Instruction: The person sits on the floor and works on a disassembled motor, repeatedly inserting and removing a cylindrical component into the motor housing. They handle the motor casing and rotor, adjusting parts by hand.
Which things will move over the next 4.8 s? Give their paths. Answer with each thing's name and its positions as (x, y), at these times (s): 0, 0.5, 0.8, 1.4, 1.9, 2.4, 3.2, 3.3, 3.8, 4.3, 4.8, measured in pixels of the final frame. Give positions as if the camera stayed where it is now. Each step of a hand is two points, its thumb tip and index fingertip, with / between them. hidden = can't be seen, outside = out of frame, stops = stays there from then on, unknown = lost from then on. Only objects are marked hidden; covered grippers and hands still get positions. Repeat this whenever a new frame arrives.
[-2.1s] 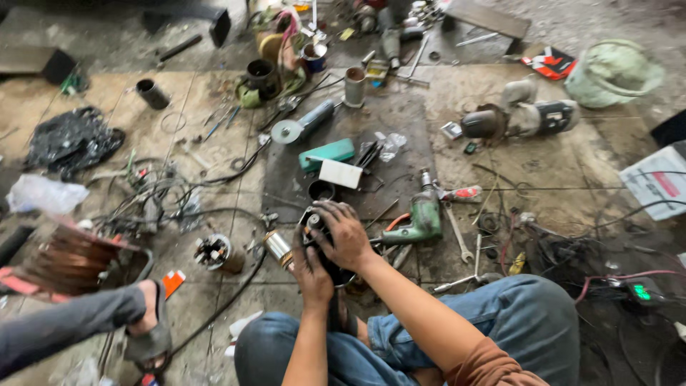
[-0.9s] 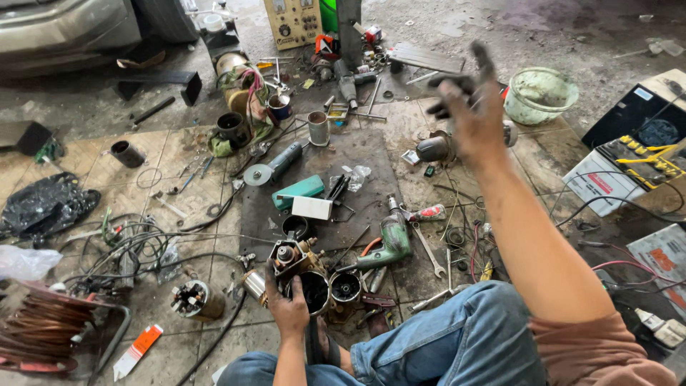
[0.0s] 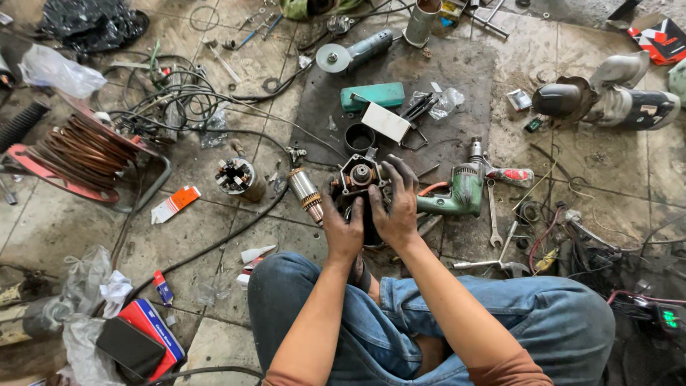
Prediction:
left hand: (359, 200)/(333, 179) (345, 192)/(339, 180) (347, 192)/(340, 180) (347, 192)/(342, 183) (346, 191)/(342, 180) (348, 191)/(339, 181) (350, 191)/(343, 181) (350, 191)/(343, 180) (351, 191)/(345, 180) (334, 184)/(334, 179) (339, 178)/(338, 176)
right hand: (373, 188)/(388, 162) (393, 180)/(399, 161) (395, 166)/(391, 165) (395, 162)/(390, 160) (398, 164)/(391, 158) (394, 163)/(391, 156) (397, 160)/(391, 159) (398, 163)/(391, 161) (405, 152)/(398, 167) (393, 181)/(399, 166) (395, 179)/(402, 166)

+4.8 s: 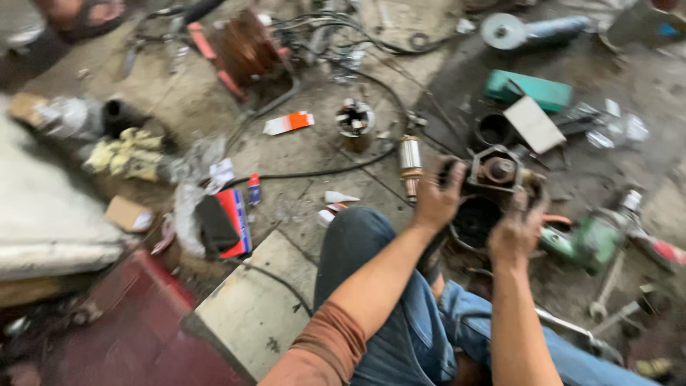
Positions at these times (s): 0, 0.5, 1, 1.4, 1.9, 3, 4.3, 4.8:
metal starter motor housing with solenoid: (489, 188) (484, 175) (490, 174) (498, 187) (502, 185) (505, 187) (499, 189) (497, 194)
left hand: (462, 165)/(460, 162) (469, 182)/(447, 152) (472, 183)/(463, 148) (468, 189)/(462, 156) (469, 190)/(462, 150) (471, 193)/(462, 153) (437, 200)/(417, 173) (513, 300)/(527, 315)
right hand: (523, 192)/(535, 181) (477, 181)/(512, 153) (478, 180)/(512, 152) (479, 193)/(516, 164) (479, 204)/(522, 171) (481, 211)/(521, 176) (481, 206)/(518, 174) (619, 244)/(595, 189)

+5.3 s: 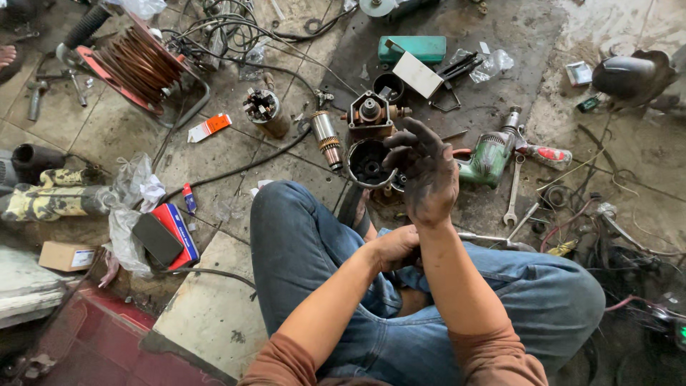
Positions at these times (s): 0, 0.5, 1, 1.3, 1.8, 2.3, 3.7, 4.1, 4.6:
left hand: (439, 241)/(444, 247) (430, 241)/(444, 250) (338, 159)/(337, 154) (350, 158)/(347, 151) (366, 165)/(350, 142) (362, 167)/(349, 142) (356, 164)/(353, 146) stops
right hand: (451, 147)/(410, 121) (439, 149)/(398, 131) (416, 130)/(415, 120) (393, 147)/(400, 136) (367, 155)/(385, 124) (360, 158)/(379, 124) (364, 161)/(381, 126) stops

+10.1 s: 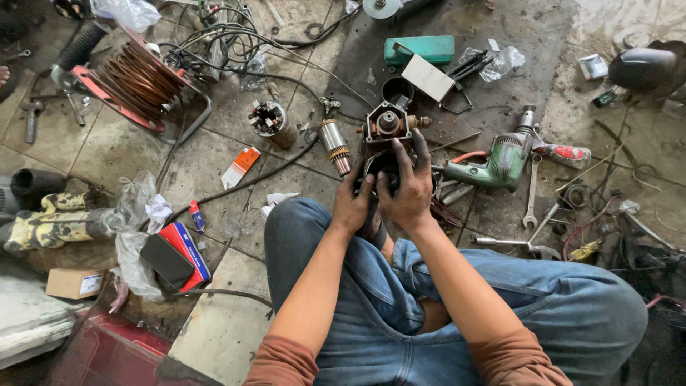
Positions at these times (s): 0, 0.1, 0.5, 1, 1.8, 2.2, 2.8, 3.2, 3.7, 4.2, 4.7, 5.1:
left hand: (372, 177)/(365, 158) (372, 177)/(365, 157) (372, 176)/(366, 158) (350, 125)/(360, 116) (390, 156)/(368, 137) (347, 102)/(337, 94) (397, 126)/(390, 104) (401, 136)/(398, 115) (451, 101)/(422, 81) (461, 93)/(428, 73) (456, 89)/(420, 99) (468, 98)/(424, 83)
right hand: (383, 174)/(398, 139) (383, 174)/(398, 139) (384, 173)/(399, 137) (422, 136)/(442, 110) (422, 136)/(431, 129) (384, 179)/(411, 157) (416, 223)/(417, 200) (409, 225)/(410, 204) (408, 233)/(410, 211) (403, 236)/(404, 215) stops

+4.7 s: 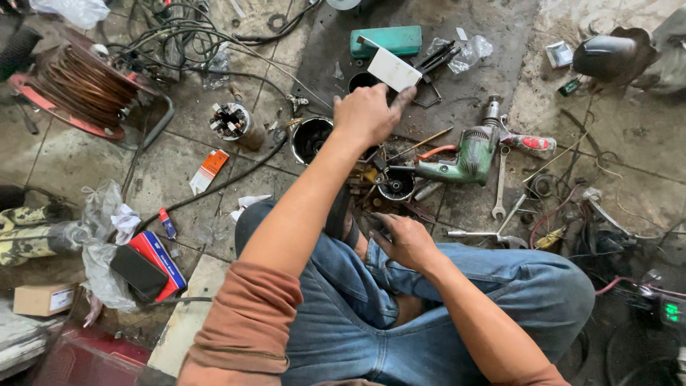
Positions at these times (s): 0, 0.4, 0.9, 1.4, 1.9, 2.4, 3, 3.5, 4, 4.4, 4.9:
left hand: (416, 89)/(383, 98) (427, 99)/(385, 82) (420, 86)/(388, 85) (416, 95)/(385, 96) (421, 104)/(388, 103) (424, 111)/(397, 81) (409, 125)/(401, 91) (398, 125)/(399, 103) (396, 109)/(397, 80) (394, 115)/(389, 82) (400, 102)/(395, 71)
right hand: (373, 235)/(375, 214) (371, 237)/(373, 214) (374, 239)/(373, 214) (373, 239)/(371, 214) (375, 239)/(374, 215) (371, 235)/(370, 216) (308, 124)/(316, 89) (320, 128)/(328, 108) (324, 123)/(341, 116) (321, 123)/(343, 119) (325, 117)/(347, 118)

